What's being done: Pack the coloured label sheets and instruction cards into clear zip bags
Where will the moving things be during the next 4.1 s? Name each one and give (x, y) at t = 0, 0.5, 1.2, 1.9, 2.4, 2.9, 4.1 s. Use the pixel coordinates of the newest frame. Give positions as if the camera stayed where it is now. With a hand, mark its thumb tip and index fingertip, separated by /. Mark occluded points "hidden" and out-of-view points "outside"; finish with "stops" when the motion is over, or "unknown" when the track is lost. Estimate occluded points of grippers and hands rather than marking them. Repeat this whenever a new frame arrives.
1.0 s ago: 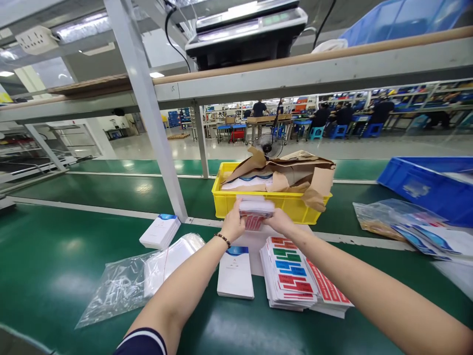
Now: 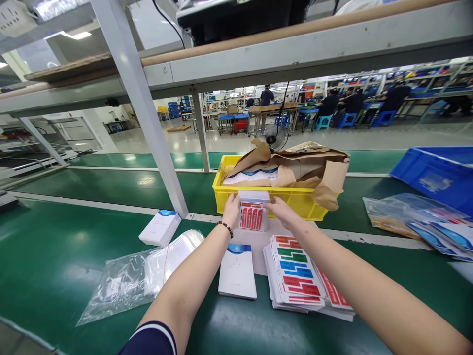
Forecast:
clear zip bag: hidden hidden (175, 266) outside (233, 345) (232, 338) outside
left hand: (239, 195)/(240, 191) (186, 232)/(188, 221) (194, 266)/(198, 268) (261, 315)/(260, 334) (259, 312)/(257, 325) (259, 318)/(256, 331) outside

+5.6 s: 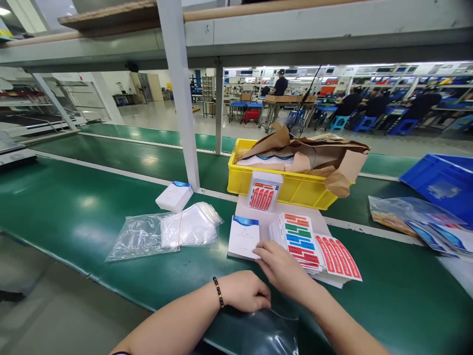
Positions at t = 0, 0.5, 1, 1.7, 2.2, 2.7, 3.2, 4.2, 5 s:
clear zip bag: (270, 330) (275, 314) (311, 333) (311, 333) (311, 333) (311, 333) (311, 333) hidden (273, 297)
white and blue instruction card: (244, 237) (256, 244) (276, 291) (273, 298) hidden hidden hidden hidden hidden
multicoloured label sheet: (302, 241) (302, 241) (301, 242) (308, 250) (270, 298) (267, 295) (268, 296) (261, 248) hidden
red label sheet: (338, 257) (338, 257) (338, 257) (338, 257) (338, 257) (338, 257) (339, 258) (262, 268) (297, 254)
left hand: (267, 303)/(269, 308) (252, 248)/(278, 272) (268, 269)/(279, 274) (266, 264)/(282, 277) (270, 274)/(278, 279) (268, 271)/(275, 278) (268, 272)/(276, 279) (258, 249)/(270, 257) (272, 284)/(273, 282)
right hand: (263, 261)/(254, 254) (276, 256)/(263, 249) (307, 226)/(305, 216) (329, 233)/(317, 233) (342, 265)/(334, 259) (346, 276)/(338, 267) (345, 276)/(338, 264) (268, 292)/(256, 283) (305, 252)/(303, 246)

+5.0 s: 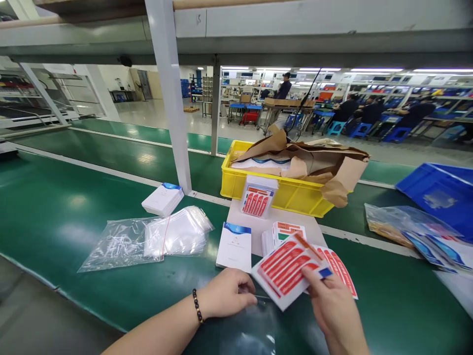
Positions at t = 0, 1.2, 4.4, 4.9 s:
clear zip bag: (259, 320) (256, 340) hidden hidden
red label sheet: (288, 268) (254, 345) hidden hidden
left hand: (259, 303)/(261, 299) (261, 296)/(258, 286) unknown
right hand: (297, 267)/(295, 259) (273, 298)/(263, 288) unknown

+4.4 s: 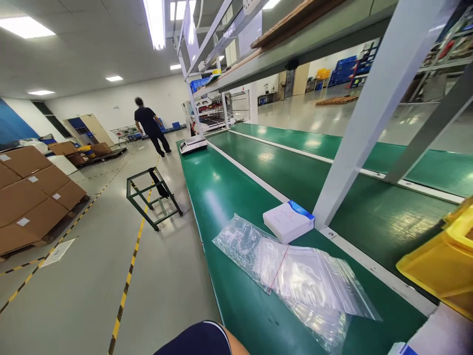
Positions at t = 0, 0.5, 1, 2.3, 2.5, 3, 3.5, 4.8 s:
clear zip bag: hidden hidden (312, 297) hidden outside outside hidden hidden

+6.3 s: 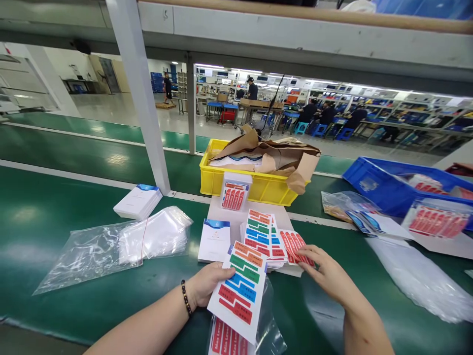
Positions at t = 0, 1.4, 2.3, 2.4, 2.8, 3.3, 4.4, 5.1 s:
clear zip bag: (266, 325) (234, 314) (232, 320) (237, 320) (235, 318) (234, 313) (233, 321) (233, 321)
multicoloured label sheet: (239, 289) (273, 235) hidden hidden hidden hidden hidden hidden
red label sheet: (295, 247) (258, 258) (231, 328) (237, 326) (236, 324) (236, 318) (232, 324) (232, 324)
clear zip bag: hidden hidden hidden hidden hidden hidden (161, 231) (231, 293)
left hand: (236, 273)/(247, 271) (237, 281)/(238, 282) (238, 275)/(242, 269) (240, 277)/(240, 266) (236, 272)/(237, 274) (237, 278)/(240, 280) (182, 222)/(178, 225) (243, 267)/(240, 278)
right hand: (303, 261)/(296, 255) (272, 251)/(271, 241) (248, 286)/(241, 291) (249, 278)/(241, 278) (246, 274)/(247, 281) (240, 278)/(240, 283) (249, 274)/(245, 275) (248, 276)/(235, 258)

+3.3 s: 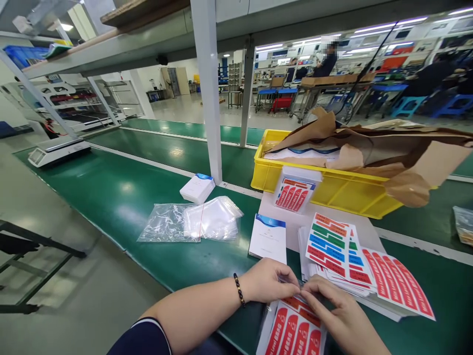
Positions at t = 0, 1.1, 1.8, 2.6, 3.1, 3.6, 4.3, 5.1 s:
clear zip bag: hidden (216, 219) (291, 304) (280, 295) (309, 312) (309, 317) (299, 333) (298, 337)
left hand: (299, 291)/(302, 294) (234, 215)/(230, 217) (309, 281)/(302, 292) (300, 290)/(303, 296) (299, 289)/(287, 295) (302, 284)/(306, 279) (302, 330)/(300, 328) (307, 321)/(309, 330)
right hand: (303, 293)/(302, 297) (317, 293)/(310, 292) (312, 294)/(295, 268) (307, 296)/(303, 301) (321, 285)/(324, 304) (315, 301)/(303, 301) (278, 263)/(271, 244) (287, 252)/(281, 250)

